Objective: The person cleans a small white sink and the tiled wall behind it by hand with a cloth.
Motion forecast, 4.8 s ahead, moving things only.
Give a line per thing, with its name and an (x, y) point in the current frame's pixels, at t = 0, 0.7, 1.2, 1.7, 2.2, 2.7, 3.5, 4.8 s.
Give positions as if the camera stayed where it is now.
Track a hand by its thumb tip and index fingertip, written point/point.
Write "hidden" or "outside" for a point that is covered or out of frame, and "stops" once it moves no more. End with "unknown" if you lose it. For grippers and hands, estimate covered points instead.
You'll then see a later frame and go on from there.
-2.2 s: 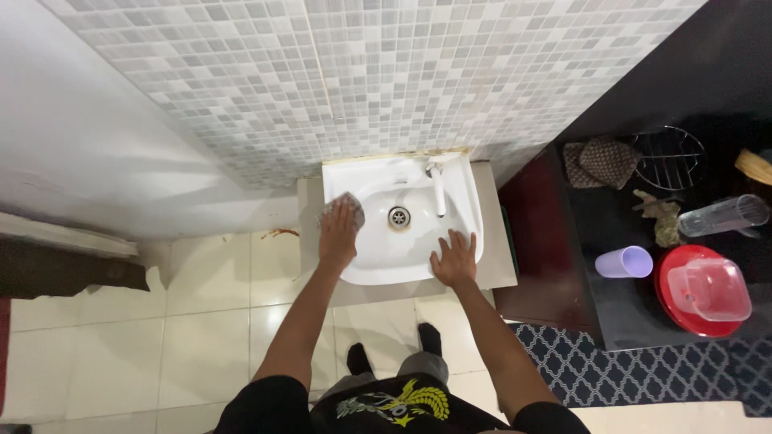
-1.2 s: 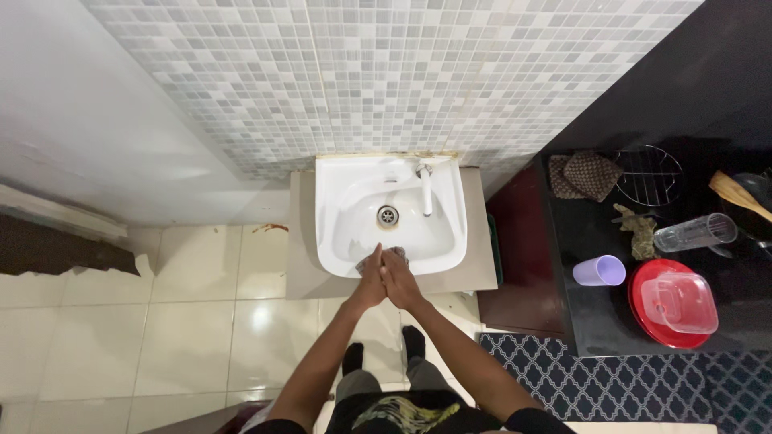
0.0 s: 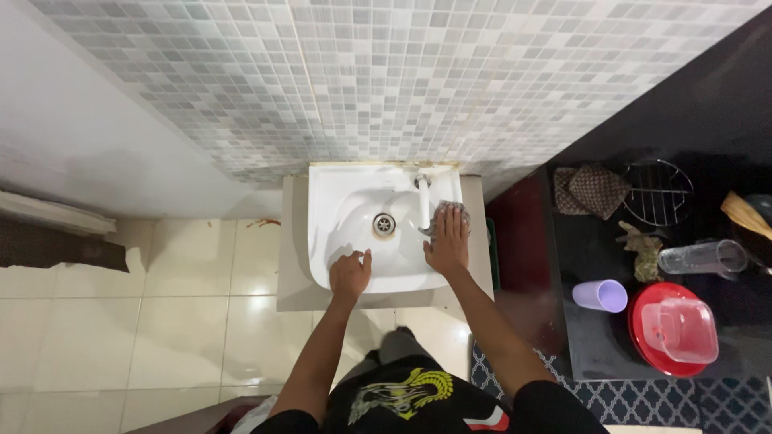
grey-brown checkered cloth: (449, 218) (447, 187) (451, 249) (451, 216) (451, 172) (448, 202) (408, 267) (334, 190)
left hand: (369, 252)/(362, 257) (371, 251)/(361, 255) (376, 254)/(365, 259) (372, 252)/(360, 259) (395, 223)/(388, 206) (406, 232)/(398, 208) (371, 301)/(367, 281) (322, 186)/(312, 197)
right hand: (426, 242)/(444, 211) (431, 203)/(438, 176) (435, 266)/(442, 242) (436, 240)/(449, 210) (445, 181)/(461, 176) (442, 223)/(458, 193) (386, 282)/(403, 260) (347, 198)/(352, 195)

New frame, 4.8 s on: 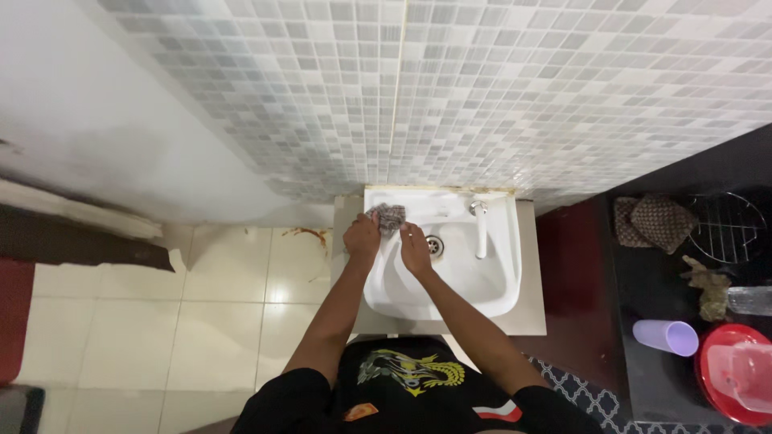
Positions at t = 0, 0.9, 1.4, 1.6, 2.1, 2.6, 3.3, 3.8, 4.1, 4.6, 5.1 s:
grey-brown checkered cloth: (387, 217) (384, 269) (423, 302) (467, 305) (500, 252) (497, 209) (465, 205) (473, 220) (469, 232) (463, 226) (475, 218)
left hand: (376, 212)/(364, 222) (382, 277)/(352, 268) (431, 326)/(406, 303) (434, 325)/(425, 304) (475, 281)/(467, 259) (466, 236)/(473, 221) (450, 220)/(450, 217) (459, 215)/(460, 216) (458, 233)/(455, 240) (435, 235)/(428, 226) (397, 244)/(400, 215)
right hand: (403, 226)/(405, 222) (422, 297)/(429, 278) (415, 322)/(421, 300) (454, 319)/(469, 295) (487, 281)/(506, 256) (492, 224)/(498, 207) (467, 223)/(472, 199) (477, 215)/(482, 217) (472, 217)/(482, 216) (477, 211)/(475, 219) (467, 236)/(489, 222)

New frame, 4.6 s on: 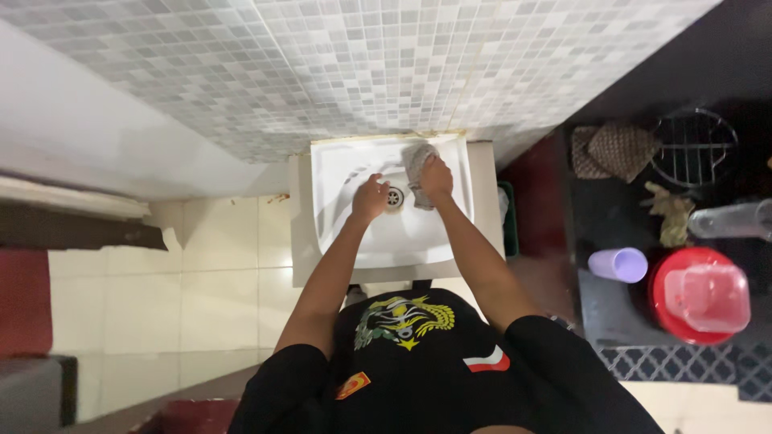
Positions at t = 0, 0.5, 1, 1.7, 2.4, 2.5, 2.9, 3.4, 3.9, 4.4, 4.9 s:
grey-brown checkered cloth: (419, 171) (429, 162) (421, 168) (421, 180) (431, 170) (430, 167) (415, 179) (424, 193) (423, 219) (457, 148) (453, 176)
left hand: (388, 182)/(382, 174) (351, 194)/(351, 165) (344, 189)/(346, 164) (345, 197)/(346, 165) (357, 198)/(345, 167) (357, 197)/(346, 165) (354, 197)/(345, 166) (353, 199)/(346, 168) (353, 200)/(347, 168) (359, 208)/(346, 166) (364, 213)/(345, 167)
right hand: (430, 154)/(432, 163) (423, 181)/(443, 165) (433, 150)/(423, 167) (421, 156)/(427, 163) (425, 182)/(437, 177) (422, 176)/(437, 168) (425, 162)/(415, 167) (419, 183)/(424, 194) (429, 212)/(425, 223) (453, 161)/(471, 134) (447, 195)/(459, 172)

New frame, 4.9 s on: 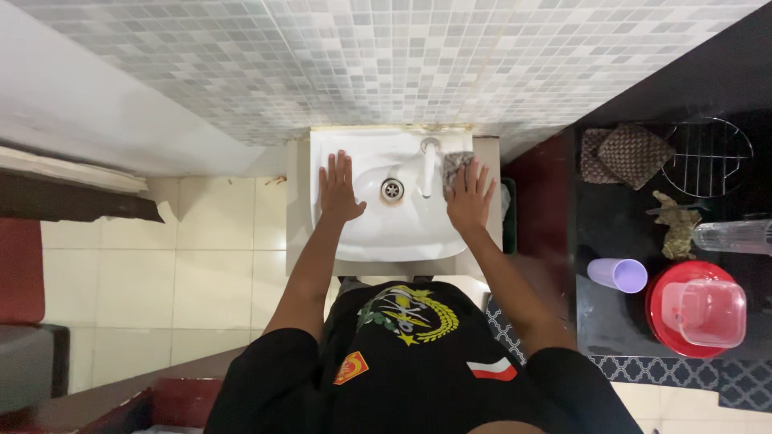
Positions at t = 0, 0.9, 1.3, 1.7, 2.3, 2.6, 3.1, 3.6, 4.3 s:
grey-brown checkered cloth: (457, 170) (459, 191) (432, 234) (346, 245) (297, 191) (275, 167) (301, 150) (306, 159) (295, 253)
left hand: (363, 203)/(346, 156) (376, 228)/(348, 196) (364, 264)/(355, 243) (343, 263)/(326, 237) (282, 196)/(283, 194) (255, 158)/(263, 162) (309, 163)/(311, 149) (314, 191)/(312, 167) (317, 279)/(306, 251)
right hand: (450, 189)/(463, 167) (436, 219)/(453, 191) (406, 250)/(416, 240) (357, 229)/(356, 219) (366, 197)/(359, 194) (348, 225)/(358, 216) (350, 213)/(365, 207) (344, 212)/(364, 213) (279, 277)/(293, 251)

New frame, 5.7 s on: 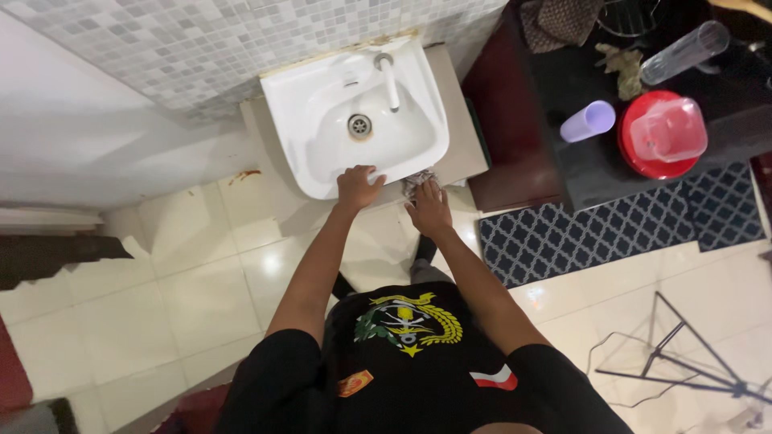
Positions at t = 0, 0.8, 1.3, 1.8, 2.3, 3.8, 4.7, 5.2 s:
grey-brown checkered cloth: (420, 184) (452, 112) (426, 76) (441, 128) (388, 150) (293, 124) (293, 119) (290, 103)
left hand: (383, 179)/(373, 170) (429, 143)/(418, 144) (428, 141)/(418, 143) (381, 170)/(370, 174) (333, 164)/(329, 166) (323, 154)/(309, 124) (287, 113)/(269, 114) (285, 97)/(260, 84)
right hand: (408, 205)/(421, 183) (452, 134)/(448, 115) (442, 98)/(432, 74) (439, 154)/(439, 132) (351, 164)/(374, 148) (382, 145)/(388, 149) stops

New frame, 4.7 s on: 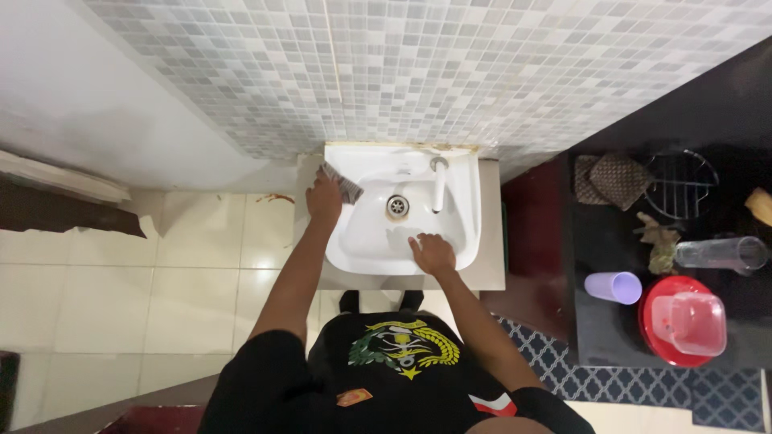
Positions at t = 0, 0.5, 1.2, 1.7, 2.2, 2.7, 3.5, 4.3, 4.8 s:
grey-brown checkered cloth: (340, 184) (343, 170) (334, 224) (373, 247) (394, 240) (415, 189) (403, 190) (383, 200) (369, 201)
left hand: (337, 179)/(320, 172) (340, 163)/(323, 146) (341, 226)/(318, 210) (387, 254)/(378, 248) (371, 218)/(364, 203) (374, 176)/(373, 159) (368, 191)/(367, 184) (326, 181)/(324, 196) (336, 180)/(337, 187)
right hand: (412, 239)/(419, 239) (410, 241)/(421, 239) (407, 239)/(419, 238) (401, 231)/(409, 232) (403, 228)/(404, 229) (447, 176)/(449, 177) (461, 166)/(458, 169) (410, 198)/(406, 196) (412, 168)/(418, 172)

